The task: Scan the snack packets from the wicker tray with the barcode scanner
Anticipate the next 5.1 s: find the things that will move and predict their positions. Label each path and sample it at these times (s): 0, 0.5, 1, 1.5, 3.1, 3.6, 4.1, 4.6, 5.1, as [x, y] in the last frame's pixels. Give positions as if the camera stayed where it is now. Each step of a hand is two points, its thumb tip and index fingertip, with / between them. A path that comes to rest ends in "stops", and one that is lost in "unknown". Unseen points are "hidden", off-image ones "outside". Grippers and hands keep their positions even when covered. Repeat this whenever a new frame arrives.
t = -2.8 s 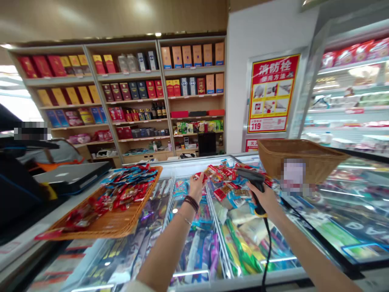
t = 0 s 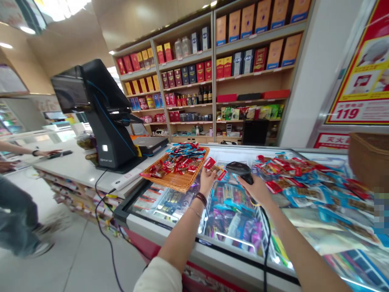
black barcode scanner: [242, 171] [234, 177] [243, 174] [334, 182] [222, 170] [220, 171] [237, 168] [246, 168] [243, 168]
red snack packet: [215, 169] [211, 170] [213, 170] [266, 163] hidden hidden hidden hidden hidden
red snack packet: hidden hidden hidden hidden [160, 171] [178, 162] [209, 163] [214, 176] [215, 175]
left hand: [218, 170]/[212, 165] [213, 170]/[209, 167] [216, 170]/[212, 168] [268, 163]/[264, 160] [162, 172]/[159, 170] [184, 167]/[180, 165] [210, 162]/[211, 164] [212, 178]/[216, 177] [217, 182]/[217, 172]
right hand: [237, 177]/[243, 183] [233, 184]/[237, 187] [240, 181]/[247, 186] [323, 187]/[335, 199] [219, 176]/[223, 181] [217, 177]/[220, 179] [230, 172]/[235, 179] [239, 171]/[243, 178] [236, 173]/[240, 180]

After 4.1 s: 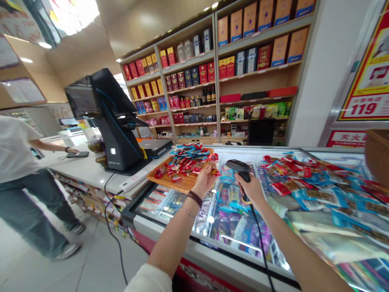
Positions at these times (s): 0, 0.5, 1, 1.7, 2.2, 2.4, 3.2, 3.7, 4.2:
black barcode scanner: [241, 170] [251, 169] [247, 170] [237, 174] [236, 175] [239, 173] [388, 185] [283, 168] [231, 171]
red snack packet: [213, 165] [219, 178] [219, 176] [216, 173] [216, 174] [217, 173] [300, 165] hidden hidden
left hand: [214, 163]/[215, 165] [216, 180]/[220, 179] [222, 184]/[221, 174] [221, 176]/[216, 170] [221, 176]/[216, 170] [221, 176]/[217, 170] [302, 164]/[301, 160] [231, 159]/[232, 158] [194, 168]/[193, 166]
right hand: [235, 174]/[240, 181] [243, 173]/[248, 180] [241, 174]/[245, 182] [233, 180]/[238, 186] [232, 180]/[236, 186] [235, 179]/[240, 186] [369, 189]/[384, 204] [277, 174]/[285, 183] [227, 175]/[231, 181]

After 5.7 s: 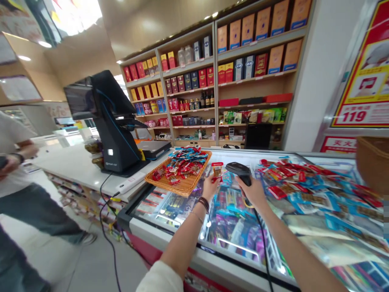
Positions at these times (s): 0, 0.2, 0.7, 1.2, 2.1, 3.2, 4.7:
black barcode scanner: [241, 171] [234, 175] [233, 176] [246, 173] [373, 190] [226, 175] [229, 178]
red snack packet: hidden [214, 172] [215, 173] [216, 173] [274, 169] hidden hidden
right hand: [235, 177]/[241, 186] [230, 181]/[236, 189] [229, 182]/[235, 188] [242, 178]/[247, 186] [357, 193]/[369, 209] [224, 181]/[229, 186] [227, 185]/[230, 186]

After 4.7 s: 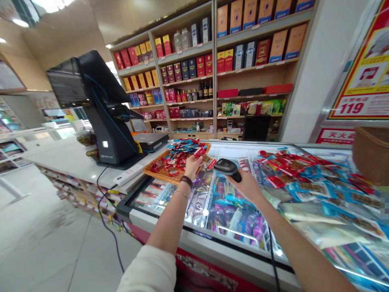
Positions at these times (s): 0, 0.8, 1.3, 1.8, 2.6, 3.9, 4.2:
black barcode scanner: [229, 169] [271, 159] [381, 174] [281, 159] [219, 163] [234, 161] [232, 163]
red snack packet: [205, 158] [225, 155] [291, 163] hidden hidden hidden hidden
left hand: [204, 156]/[203, 155] [225, 153]/[223, 151] [299, 161]/[296, 156] [223, 152]/[224, 148] [191, 163]/[184, 158] [216, 163]/[218, 166] [216, 165]/[217, 168]
right hand: [227, 175]/[230, 176] [269, 166]/[273, 167] [369, 180]/[376, 192] [276, 164]/[280, 170] [217, 169]/[220, 172] [230, 166]/[236, 175] [229, 168]/[233, 176]

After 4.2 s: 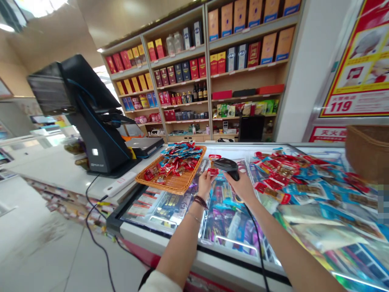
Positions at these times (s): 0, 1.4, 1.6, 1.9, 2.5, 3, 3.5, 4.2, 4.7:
black barcode scanner: [228, 168] [371, 177] [338, 174] [257, 162] [216, 168] [214, 170] [235, 165] [235, 170] [229, 175]
red snack packet: [214, 165] [287, 161] hidden hidden hidden hidden hidden hidden hidden
red snack packet: hidden hidden hidden hidden hidden [182, 169] [206, 157] [208, 167] [208, 165]
left hand: [212, 170]/[213, 173] [292, 166]/[285, 155] [273, 168]/[268, 157] [208, 159]/[209, 153] [183, 173]/[181, 171] [186, 168]/[183, 169] [210, 159]/[210, 156] [208, 163]/[209, 163] [208, 165]/[206, 166]
right hand: [224, 173]/[230, 181] [356, 181]/[367, 197] [328, 178]/[337, 193] [253, 168]/[259, 176] [213, 174]/[218, 180] [212, 176]/[216, 181] [228, 170]/[234, 179] [231, 176]/[238, 185] [229, 183]/[232, 183]

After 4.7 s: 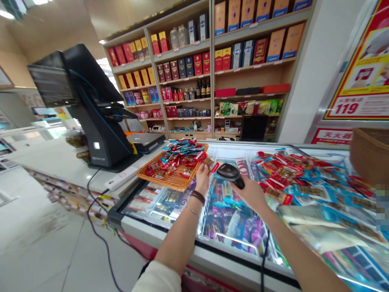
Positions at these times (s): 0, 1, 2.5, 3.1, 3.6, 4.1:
black barcode scanner: [231, 174] [322, 177] [217, 172] [218, 172] [236, 170] [233, 173]
red snack packet: hidden hidden hidden [184, 160] [213, 159] [211, 164]
right hand: [231, 181]/[234, 182] [316, 183]/[319, 191] [216, 179]/[220, 179] [218, 180]/[220, 179] [233, 177]/[237, 182] [232, 180]/[237, 185]

